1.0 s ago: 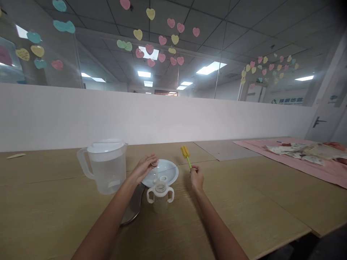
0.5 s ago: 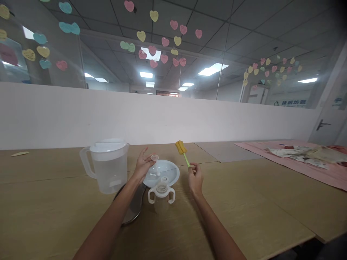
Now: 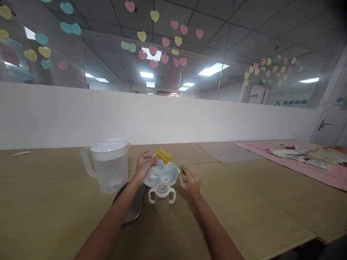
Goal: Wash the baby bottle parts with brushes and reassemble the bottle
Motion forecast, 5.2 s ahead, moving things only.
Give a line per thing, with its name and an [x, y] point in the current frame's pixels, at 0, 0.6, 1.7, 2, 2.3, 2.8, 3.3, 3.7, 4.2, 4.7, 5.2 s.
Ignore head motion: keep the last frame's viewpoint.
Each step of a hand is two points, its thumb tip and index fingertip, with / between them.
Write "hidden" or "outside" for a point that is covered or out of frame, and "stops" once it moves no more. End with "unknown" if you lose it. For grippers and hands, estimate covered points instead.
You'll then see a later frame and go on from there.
yellow sponge brush with green handle: [170, 161] [171, 162] [172, 163] [172, 163] [172, 164] [169, 162] [172, 164] [170, 169] [171, 166] stops
weighted bottle straw: [154, 160] [157, 159] [160, 157] [159, 157] [159, 158] [151, 152] [153, 150] [152, 153] [131, 195] hidden hidden
left hand: [157, 156]/[149, 151] [157, 156]/[157, 156] [160, 158]/[160, 158] [161, 159]/[162, 159] [160, 157]/[161, 163] [153, 150]/[153, 148] [154, 149]/[157, 147] [152, 154]/[154, 152] [140, 183]/[139, 184] [154, 176]/[152, 178] [162, 176]/[160, 175]
right hand: [183, 173]/[180, 168] [179, 171]/[179, 170] [178, 171]/[179, 173] [179, 172]/[179, 173] [179, 172]/[179, 173] [177, 173]/[177, 173] [179, 174]/[179, 174] [179, 175]/[182, 179] stops

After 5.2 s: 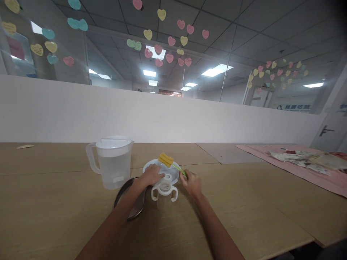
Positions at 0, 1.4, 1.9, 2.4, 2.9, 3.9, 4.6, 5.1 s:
yellow sponge brush with green handle: [173, 165] [172, 170] [175, 166] [177, 166] [177, 166] [173, 173] [173, 171] [176, 170]
clear bottle cap: [160, 173] [162, 165] [167, 159] [168, 161] [168, 162] [164, 163] [151, 163] [162, 160]
left hand: [164, 174]/[162, 173] [162, 170]/[169, 146] [168, 155]/[167, 160] [168, 169]/[171, 158] [165, 172]/[169, 160] [164, 172]/[170, 158] [161, 172]/[166, 156] [163, 166]/[167, 152]
right hand: [181, 172]/[183, 176] [180, 176]/[181, 175] [181, 173]/[183, 175] [181, 171]/[188, 180] [180, 172]/[188, 180] [177, 176]/[183, 185] [177, 177]/[184, 187] [179, 174]/[185, 183]

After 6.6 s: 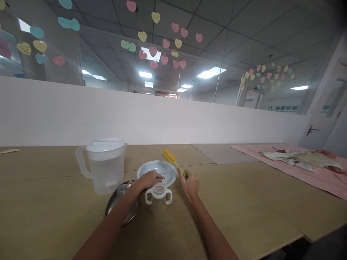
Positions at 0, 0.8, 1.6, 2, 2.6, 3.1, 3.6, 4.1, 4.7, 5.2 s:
yellow sponge brush with green handle: [175, 162] [172, 165] [170, 173] [169, 171] [167, 171] [170, 168] [169, 171] [180, 165] [178, 166] [175, 164]
white screw collar ring: [162, 179] [158, 154] [159, 162] [156, 165] [153, 167] [158, 160] [151, 163] [153, 164] [152, 155] [139, 177]
left hand: [161, 181]/[164, 179] [161, 160]/[157, 153] [159, 168]/[161, 156] [154, 172]/[158, 159] [150, 173]/[155, 159] [155, 168]/[156, 154] [153, 168]/[157, 153] [154, 170]/[157, 153] [156, 161]/[157, 148] [141, 181]/[141, 177]
right hand: [180, 169]/[183, 178] [177, 172]/[180, 180] [174, 176]/[179, 184] [173, 175]/[179, 184] [172, 175]/[178, 184] [174, 174]/[180, 185] [177, 174]/[183, 182] [182, 171]/[187, 180] stops

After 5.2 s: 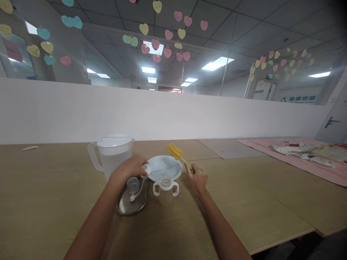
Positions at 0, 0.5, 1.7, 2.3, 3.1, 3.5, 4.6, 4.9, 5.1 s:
white screw collar ring: [147, 169] [148, 173] [164, 171] [164, 171] [164, 171] [164, 171] [164, 171] [166, 171] [167, 170]
clear silicone nipple: hidden hidden [163, 155] [160, 151] [165, 152] [155, 164] [139, 195] hidden hidden
left hand: [148, 174]/[148, 170] [147, 180]/[151, 172] [166, 158]/[166, 159] [163, 155]/[161, 145] [166, 156]/[163, 153] [158, 165]/[155, 168] [148, 183]/[148, 181] unknown

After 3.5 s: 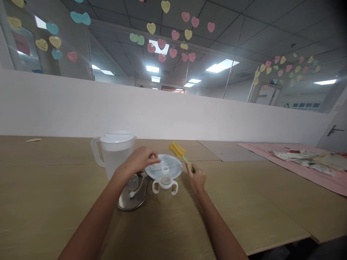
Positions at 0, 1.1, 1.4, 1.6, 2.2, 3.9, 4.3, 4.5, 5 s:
yellow sponge brush with green handle: [183, 156] [184, 159] [186, 158] [187, 156] [181, 157] [183, 162] [181, 162] [182, 162] [192, 149]
clear baby bottle with white handles: [165, 188] [165, 188] [165, 188] [165, 188] [165, 188] [165, 188] [166, 191] [170, 192] [159, 150]
white screw collar ring: [165, 169] [165, 169] [167, 169] [168, 169] [164, 170] [138, 198] stops
clear silicone nipple: [157, 162] [139, 191] hidden hidden hidden hidden hidden hidden hidden
left hand: [159, 164]/[157, 166] [149, 180]/[148, 179] unknown
right hand: [186, 165]/[190, 173] [185, 165]/[189, 173] [185, 165]/[189, 172] [185, 165]/[189, 172] [184, 165]/[189, 173] [185, 168]/[190, 175] [184, 167]/[190, 175] [185, 167]/[190, 174] [198, 166]/[196, 161]

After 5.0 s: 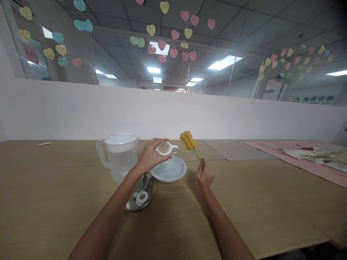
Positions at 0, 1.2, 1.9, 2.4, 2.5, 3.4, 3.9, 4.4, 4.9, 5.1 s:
yellow sponge brush with green handle: [193, 148] [194, 153] [188, 175] [192, 183] stops
clear baby bottle with white handles: [162, 150] [155, 152] [180, 197] [172, 197] stops
weighted bottle straw: [143, 188] [143, 188] [143, 188] [143, 188] [143, 188] [142, 185] [157, 159] [164, 158] stops
thin wire straw brush: [171, 168] [171, 168] [171, 168] [171, 168] [171, 168] [176, 168] [181, 163] [185, 160] stops
left hand: [171, 156]/[169, 142] [159, 155]/[163, 146] [188, 202]/[193, 184] [176, 191]/[179, 178] [168, 179]/[170, 176] [146, 181]/[148, 179] [157, 159]/[159, 158] [165, 158]/[167, 158] [166, 157]/[168, 157] [168, 158]/[170, 158]
right hand: [202, 165]/[200, 160] [204, 166]/[202, 167] [187, 179]/[191, 180] [190, 168]/[190, 163] [188, 167]/[188, 161] [188, 169]/[186, 168] [195, 163]/[196, 162] [202, 162]/[204, 160] stops

